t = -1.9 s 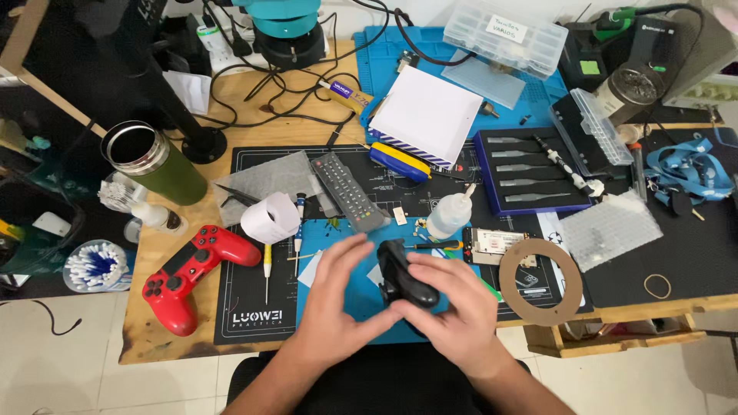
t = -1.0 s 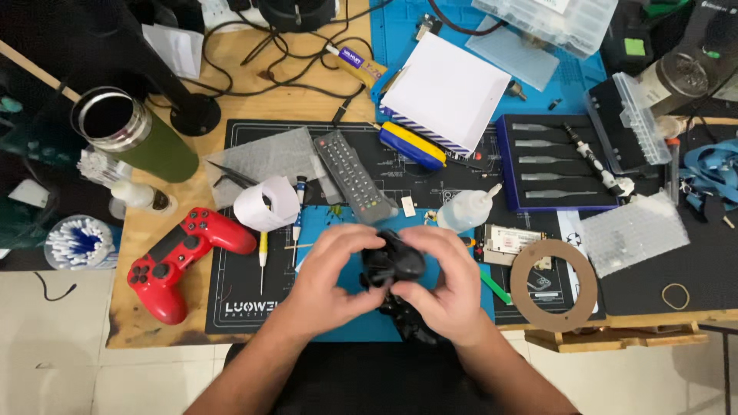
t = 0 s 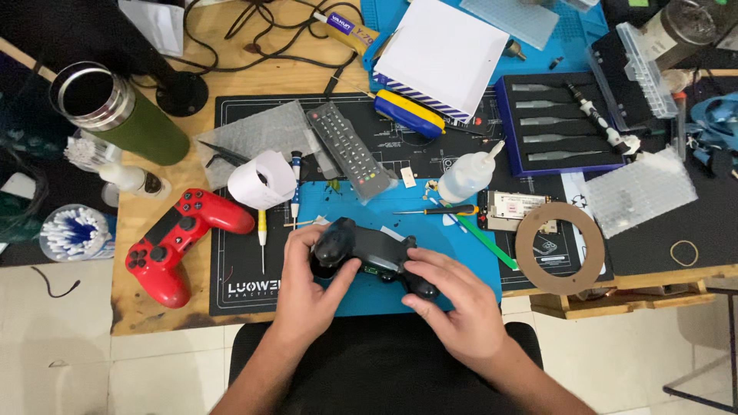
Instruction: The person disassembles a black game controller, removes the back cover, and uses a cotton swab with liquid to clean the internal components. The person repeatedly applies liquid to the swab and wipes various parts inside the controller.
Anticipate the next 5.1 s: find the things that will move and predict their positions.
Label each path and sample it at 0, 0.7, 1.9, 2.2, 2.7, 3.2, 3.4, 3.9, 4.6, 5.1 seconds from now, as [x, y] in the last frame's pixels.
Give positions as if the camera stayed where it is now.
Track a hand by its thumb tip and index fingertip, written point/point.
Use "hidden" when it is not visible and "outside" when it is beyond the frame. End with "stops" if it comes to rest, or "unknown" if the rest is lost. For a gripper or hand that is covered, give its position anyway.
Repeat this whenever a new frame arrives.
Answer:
black game controller body: [371, 263] [385, 253] [404, 249] [404, 250] [412, 257] [401, 266] [397, 264] [395, 264] [388, 262] [394, 266]
black controller back cover: [375, 248] [385, 239] [412, 238] [412, 239] [419, 249] [408, 260] [403, 258] [402, 259] [393, 255] [400, 259]
left hand: [353, 261]/[328, 243] [370, 284]/[330, 264] [404, 265]/[389, 243] [404, 270]/[392, 242] [405, 278]/[397, 247] [409, 236]/[398, 201] [380, 226]/[388, 206] [376, 230]/[384, 210] [402, 311]/[385, 230] [400, 290]/[395, 237]
right hand: [406, 300]/[407, 268] [423, 274]/[424, 255] [429, 270]/[459, 245] [432, 272]/[449, 246] [429, 292]/[444, 248] [444, 251]/[443, 219] [432, 240]/[431, 208] [429, 243]/[430, 213] [417, 255]/[431, 225] [414, 274]/[415, 230]

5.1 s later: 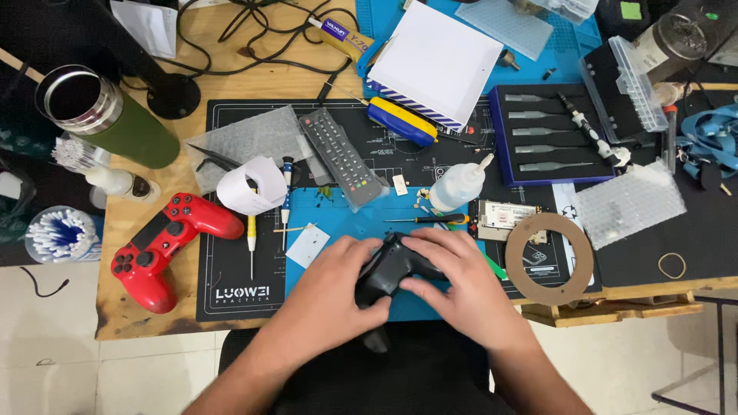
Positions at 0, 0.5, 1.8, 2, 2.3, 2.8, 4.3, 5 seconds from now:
black game controller body: [383, 277] [385, 284] [387, 243] [386, 244] [385, 248] [381, 241] [368, 259] [371, 260]
black controller back cover: [389, 270] [391, 277] [394, 233] [393, 234] [392, 234] [386, 232] [359, 231] [362, 229]
left hand: [388, 301]/[384, 247] [371, 338]/[377, 271] [382, 339]/[367, 228] [368, 305]/[363, 229] [369, 280]/[367, 230] [390, 320]/[357, 223] [353, 260]/[346, 202] [347, 253]/[344, 203]
right hand: [403, 285]/[404, 241] [416, 268]/[416, 244] [370, 324]/[383, 265] [362, 320]/[371, 266] [389, 324]/[385, 280] [391, 287]/[384, 268] [390, 238]/[380, 213] [387, 243]/[381, 216]

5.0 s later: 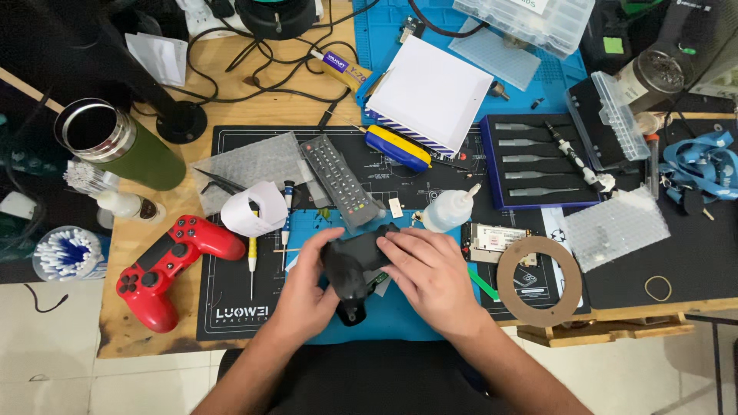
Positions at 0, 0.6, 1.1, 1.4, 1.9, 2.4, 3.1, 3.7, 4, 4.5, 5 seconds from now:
black game controller body: [367, 282] [368, 272] [368, 269] [372, 266] [375, 284] [375, 285] [368, 281] [368, 278] [356, 284] [360, 288] [344, 304]
black controller back cover: [359, 254] [353, 216] [361, 209] [368, 194] stops
black and orange screwdriver: hidden hidden hidden hidden [387, 257] [387, 257] [387, 257] [387, 257] [421, 287] [417, 270] [414, 271]
left hand: [344, 275]/[341, 227] [325, 213]/[313, 189] [328, 208]/[307, 178] [352, 267]/[329, 228] [348, 320]/[348, 273] [356, 323]/[348, 264] [338, 302]/[318, 281] [343, 301]/[314, 257] [323, 286]/[311, 255] [329, 272]/[322, 242] [349, 267]/[348, 248]
right hand: [383, 266]/[377, 240] [381, 222]/[387, 199] [392, 274]/[393, 263] [409, 277]/[410, 243] [409, 319]/[417, 296] [400, 325]/[406, 276] [410, 317]/[404, 291] [422, 317]/[422, 273] [430, 306]/[422, 282] [429, 290]/[432, 275] [420, 292]/[420, 281]

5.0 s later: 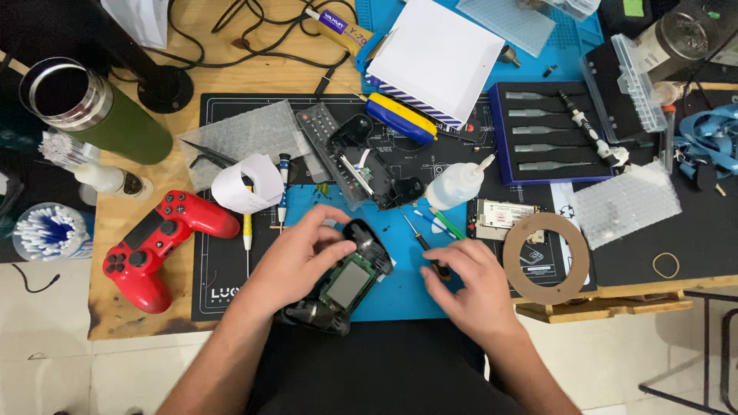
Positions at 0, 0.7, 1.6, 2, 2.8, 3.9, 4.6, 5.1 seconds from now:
black game controller body: [346, 284] [355, 286] [339, 275] [339, 271] [337, 270] [357, 262] [354, 261] [345, 262]
black and orange screwdriver: [426, 249] [382, 236] stops
left hand: [351, 245]/[349, 224] [350, 312]/[346, 267] [335, 312]/[326, 267] [342, 292]/[328, 260] [348, 282]/[339, 255] [354, 272]/[356, 249] [350, 290]/[341, 261] [349, 282]/[337, 257]
right hand: [425, 270]/[424, 259] [440, 229]/[438, 219] [353, 288]/[345, 266] [357, 274]/[352, 260] [351, 271]/[359, 270] [376, 269]/[375, 248] [375, 271]/[377, 252] [363, 268]/[365, 251]

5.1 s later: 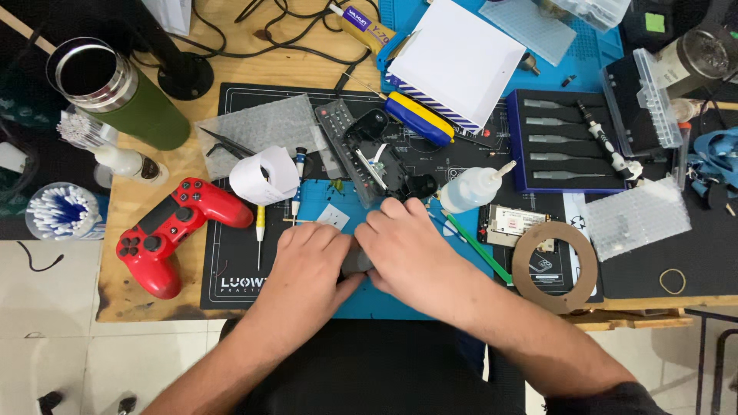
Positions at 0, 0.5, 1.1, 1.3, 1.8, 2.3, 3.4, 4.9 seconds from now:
black game controller body: [356, 258] [353, 259] [352, 258] [356, 258] [357, 258] [342, 263] [338, 260] [368, 256]
left hand: [358, 278]/[348, 253] [359, 276]/[347, 251] [358, 277]/[351, 248] [360, 276]/[348, 253] [360, 277]/[347, 257] [355, 291]/[324, 229] [344, 284]/[331, 230] [369, 286]/[363, 244]
right hand: [373, 265]/[377, 248] [376, 263]/[373, 254] [372, 262]/[367, 249] [370, 267]/[370, 250] [375, 270]/[376, 253] [338, 267]/[351, 276] [334, 264]/[348, 262] [451, 259]/[448, 244]

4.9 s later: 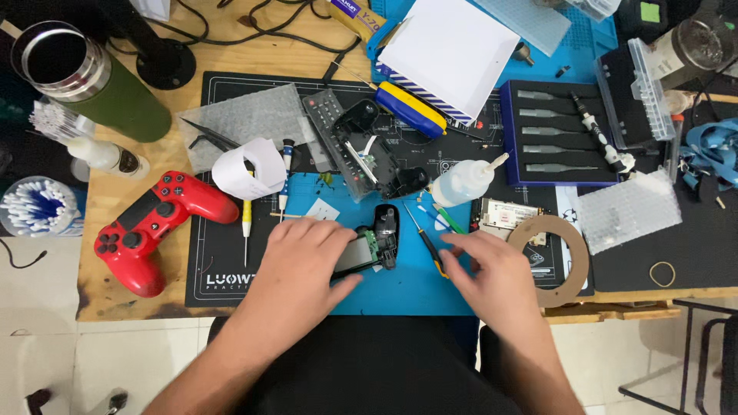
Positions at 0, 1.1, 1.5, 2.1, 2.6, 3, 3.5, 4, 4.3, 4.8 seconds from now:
black game controller body: [359, 251] [364, 267] [365, 267] [358, 261] [356, 262] [356, 261] [362, 256] stops
blue cotton swab: [435, 219] [436, 266] [426, 238] [405, 227] [401, 231] [401, 231] [414, 234] [406, 237] [403, 241] [406, 235]
left hand: [360, 281]/[354, 239] [356, 306]/[341, 233] [364, 294]/[340, 228] [387, 291]/[405, 257] [388, 280]/[404, 254] [375, 275]/[402, 254] [380, 273]/[409, 260] [384, 278]/[404, 263] stops
right hand: [443, 253]/[441, 239] [431, 275]/[428, 267] [431, 242]/[428, 234] [411, 226]/[412, 228] [408, 226]/[408, 229] [411, 226]/[411, 227] [420, 234]/[418, 234] [412, 235]/[412, 242] [408, 240]/[409, 244] [417, 233]/[415, 238]

